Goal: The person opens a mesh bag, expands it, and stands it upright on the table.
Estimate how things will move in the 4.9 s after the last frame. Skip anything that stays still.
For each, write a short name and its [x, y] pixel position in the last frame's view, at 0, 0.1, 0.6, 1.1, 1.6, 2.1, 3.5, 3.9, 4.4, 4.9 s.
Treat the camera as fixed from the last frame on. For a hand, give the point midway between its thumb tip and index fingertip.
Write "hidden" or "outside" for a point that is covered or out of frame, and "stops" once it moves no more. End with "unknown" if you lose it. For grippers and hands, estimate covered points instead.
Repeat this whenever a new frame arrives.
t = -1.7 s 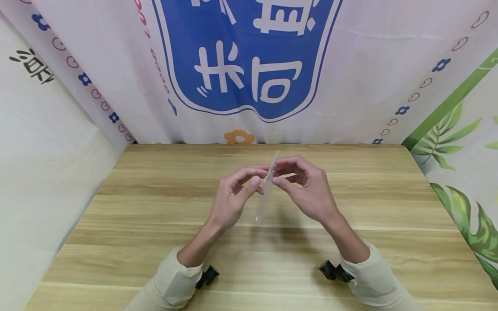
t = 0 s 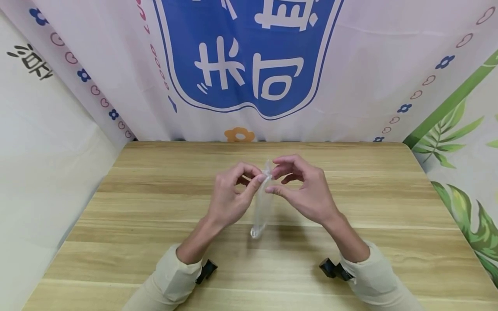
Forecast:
white mesh drawstring bag: [262, 200] [261, 199] [270, 194] [268, 190] [264, 191] [270, 189] [268, 192] [266, 192] [264, 195] [268, 190]
right hand: [265, 174] [265, 174] [269, 171] [275, 171] [269, 173] [274, 169] [272, 172] [274, 173] [270, 172] [264, 181]

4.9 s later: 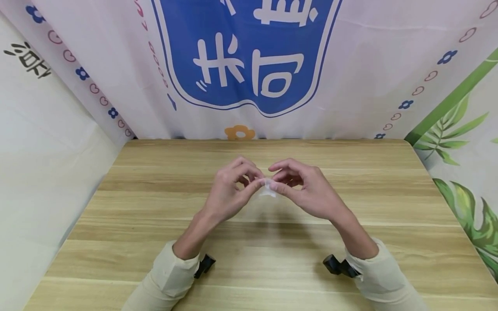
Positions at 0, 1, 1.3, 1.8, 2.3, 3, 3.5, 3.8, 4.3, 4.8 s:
white mesh drawstring bag: [268, 188] [272, 176] [274, 173] [270, 178] [271, 178] [271, 180] [271, 171] [271, 174] [272, 169] [267, 168]
left hand: [257, 180] [253, 175] [259, 178] [257, 180] [258, 179] [256, 175] [256, 179] [254, 176] [256, 172] [248, 174]
right hand: [263, 178] [277, 168] [277, 170] [273, 172] [273, 172] [273, 171] [277, 171] [273, 171] [279, 166] [275, 170]

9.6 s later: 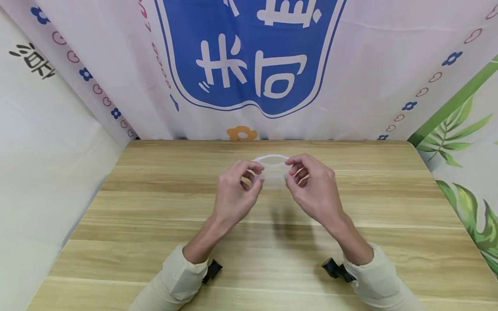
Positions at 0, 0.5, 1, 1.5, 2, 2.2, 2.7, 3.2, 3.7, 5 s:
right hand: [281, 170] [281, 176] [279, 176] [275, 170] stops

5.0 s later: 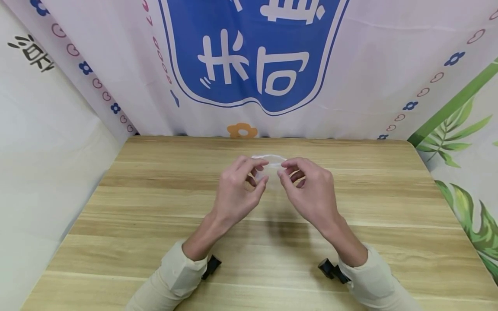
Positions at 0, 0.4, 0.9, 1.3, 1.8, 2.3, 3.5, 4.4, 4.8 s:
left hand: [260, 172] [261, 172] [255, 169] [260, 171] [253, 164] [257, 169] [259, 172] [255, 169] [252, 165]

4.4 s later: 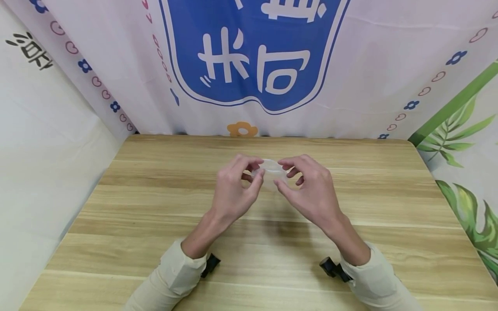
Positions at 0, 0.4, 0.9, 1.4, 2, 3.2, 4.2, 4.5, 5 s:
white mesh drawstring bag: [271, 170] [268, 159] [271, 146] [279, 146] [274, 155] [277, 178] [278, 186] stops
left hand: [256, 168] [253, 165] [257, 168] [259, 171] [247, 156] [255, 167] [261, 172] [261, 170] [261, 175]
right hand: [271, 172] [277, 162] [283, 158] [287, 157] [283, 164] [288, 168] [287, 173] [286, 171] [284, 176]

